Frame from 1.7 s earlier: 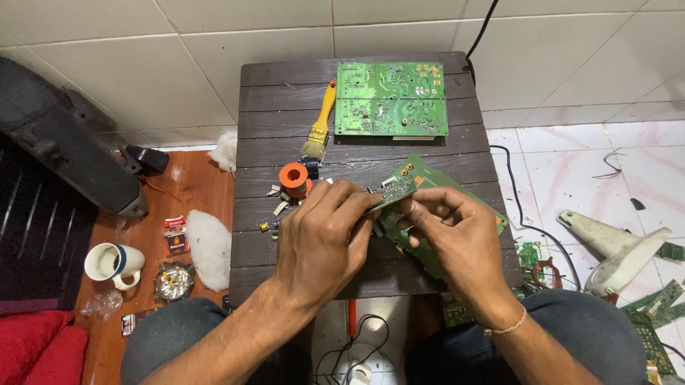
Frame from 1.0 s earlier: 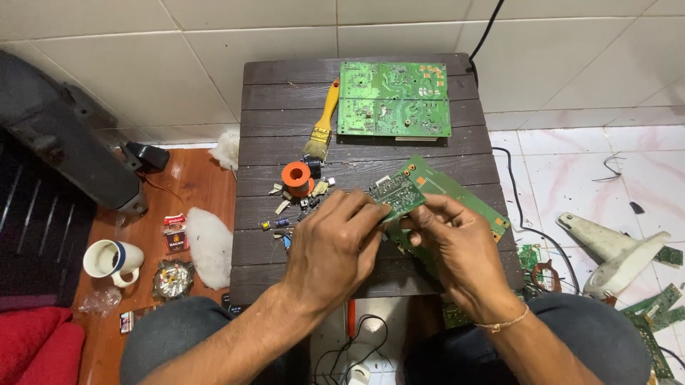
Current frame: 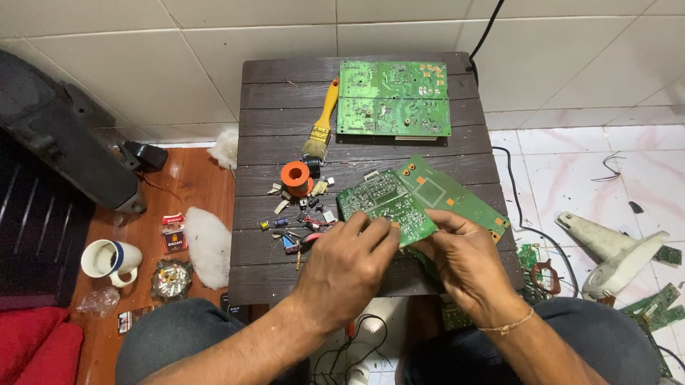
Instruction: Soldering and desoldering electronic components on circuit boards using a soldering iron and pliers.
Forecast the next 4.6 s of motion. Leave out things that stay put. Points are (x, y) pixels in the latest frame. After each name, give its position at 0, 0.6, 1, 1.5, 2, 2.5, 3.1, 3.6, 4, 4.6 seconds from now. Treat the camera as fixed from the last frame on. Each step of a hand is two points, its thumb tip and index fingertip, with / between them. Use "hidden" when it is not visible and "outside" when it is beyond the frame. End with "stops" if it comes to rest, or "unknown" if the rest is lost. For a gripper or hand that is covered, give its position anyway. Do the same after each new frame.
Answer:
green circuit board with digit display: (385, 211) (384, 211) (387, 210) (385, 214) (391, 211) (394, 213) (394, 206) (395, 204) (413, 195) (417, 187)
left hand: (387, 237)/(395, 228) (392, 248)/(394, 245) (406, 254)/(398, 253) (404, 261)/(394, 259) (409, 260)/(402, 251) (407, 261)/(402, 257) (406, 253)/(404, 247) (410, 254)/(407, 249) (401, 226)/(390, 195) (281, 188)/(284, 172)
right hand: (419, 232)/(416, 213) (426, 220)/(426, 215) (424, 229)/(424, 215) (424, 234)/(425, 223) (427, 232)/(431, 219) (428, 231)/(434, 224) (430, 233)/(438, 219) (431, 231)/(442, 216) (451, 221)/(458, 206) (451, 214)/(457, 201)

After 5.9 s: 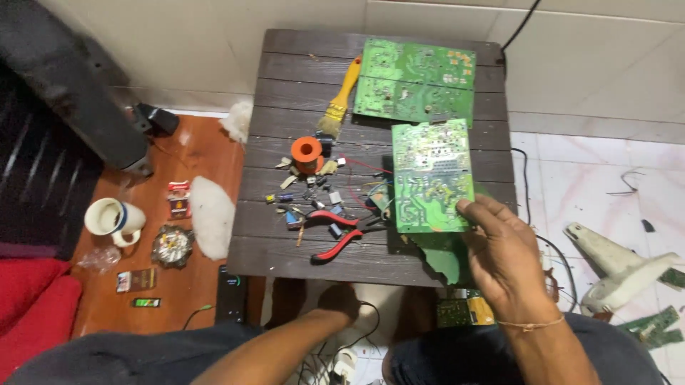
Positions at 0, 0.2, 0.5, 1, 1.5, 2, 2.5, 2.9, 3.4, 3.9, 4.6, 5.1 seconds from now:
green circuit board with digit display: (433, 176) (431, 177) (428, 176) (423, 174) (419, 173) (417, 174) (417, 176) (418, 177) (411, 178) stops
orange-handled soldering iron: hidden hidden hidden (343, 300) (336, 350) (304, 306) (376, 179) (390, 186) (391, 176) (395, 178) (406, 178) (423, 178)
left hand: (360, 305)/(355, 304) (359, 291)/(356, 295) (354, 307)/(351, 303) (326, 325)/(330, 321) (302, 354)/(306, 347) (250, 315)/(230, 320) (333, 213)/(298, 231) (353, 223)/(334, 216) (359, 216)/(339, 205) (353, 214)/(346, 201) (359, 214)/(356, 197) (352, 205)/(367, 193)
right hand: (464, 207)/(477, 197) (465, 210)/(477, 199) (460, 210)/(475, 197) (457, 210)/(473, 193) (455, 209)/(469, 192) (448, 213)/(459, 193) (450, 214)/(464, 196) (452, 215)/(466, 198) (446, 215)/(462, 201) (443, 217)/(459, 206) (442, 217)/(456, 209) (442, 218)/(456, 211)

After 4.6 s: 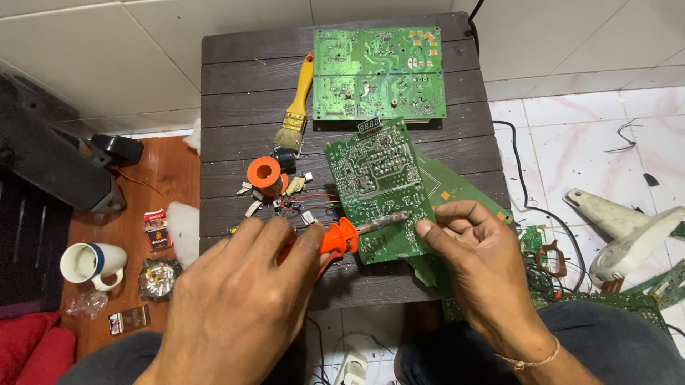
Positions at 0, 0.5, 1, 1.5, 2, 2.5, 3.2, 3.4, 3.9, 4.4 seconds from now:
orange-handled soldering iron: (344, 235) (352, 237) (358, 236) (357, 233) (354, 233) (354, 234) (351, 231) (352, 230) (356, 240) (357, 238)
left hand: (321, 252)/(314, 233) (309, 246)/(324, 229) (332, 245)/(338, 228) (327, 241)/(337, 226) (319, 245)/(333, 225) (314, 244)/(331, 226) (314, 241)/(329, 222) (314, 236)/(329, 224) (329, 255)/(330, 239) (323, 242)/(333, 233)

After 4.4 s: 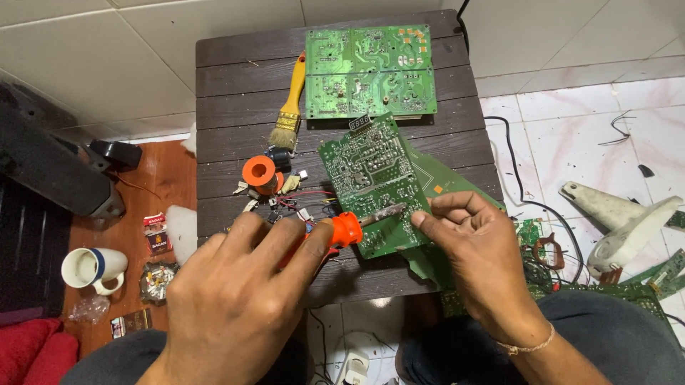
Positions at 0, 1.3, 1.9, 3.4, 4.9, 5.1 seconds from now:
green circuit board with digit display: (377, 185) (377, 185) (378, 185) (399, 165) (404, 160) (403, 161)
orange-handled soldering iron: (346, 229) (348, 230) (292, 192) (210, 247) (232, 246) (224, 245)
left hand: (312, 233)/(322, 225) (318, 239)/(327, 227) (269, 220)/(254, 198) (200, 266)/(198, 263) (218, 256)/(209, 285) (209, 256)/(202, 289)
right hand: (415, 218)/(432, 207) (413, 219)/(430, 209) (417, 215)/(433, 205) (443, 193)/(461, 178) stops

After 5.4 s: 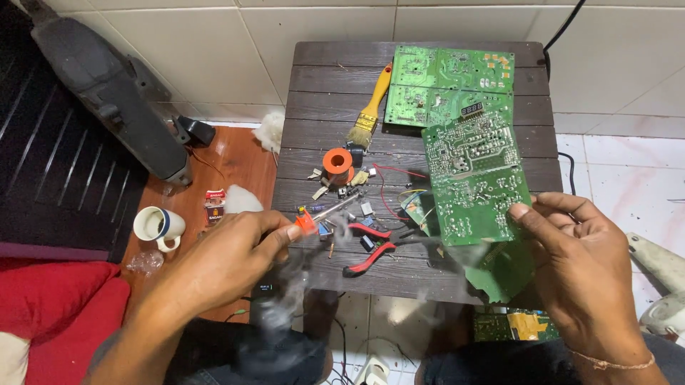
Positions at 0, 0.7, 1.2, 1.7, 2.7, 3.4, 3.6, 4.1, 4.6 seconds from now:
orange-handled soldering iron: (305, 222) (302, 223) (301, 224) (300, 225) (294, 224) (295, 229) (295, 227) (287, 224) (289, 226)
left hand: (296, 228)/(276, 259) (288, 227)/(276, 258) (289, 226)/(274, 260) (287, 224)/(276, 263) (281, 224)/(271, 263) (283, 229)/(265, 270) (283, 227)/(267, 267) (276, 223)/(265, 261) (276, 224)/(263, 265)

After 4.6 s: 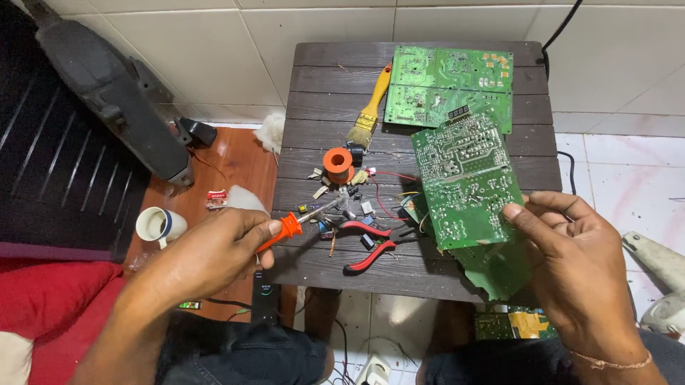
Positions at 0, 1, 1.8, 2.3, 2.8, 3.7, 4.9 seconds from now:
green circuit board with digit display: (469, 179) (437, 195) (437, 198) stops
orange-handled soldering iron: (290, 225) (370, 225) (408, 234) (407, 234) (409, 233) (409, 232) (412, 227)
left hand: (278, 223)/(265, 264) (358, 221)/(338, 255) (395, 236)/(374, 260) (396, 243)/(373, 255) (400, 243)/(376, 254) (402, 248)/(389, 239) (403, 242)/(394, 218)
right hand: (512, 209)/(532, 199) (479, 223)/(496, 210) (483, 230)/(499, 217) stops

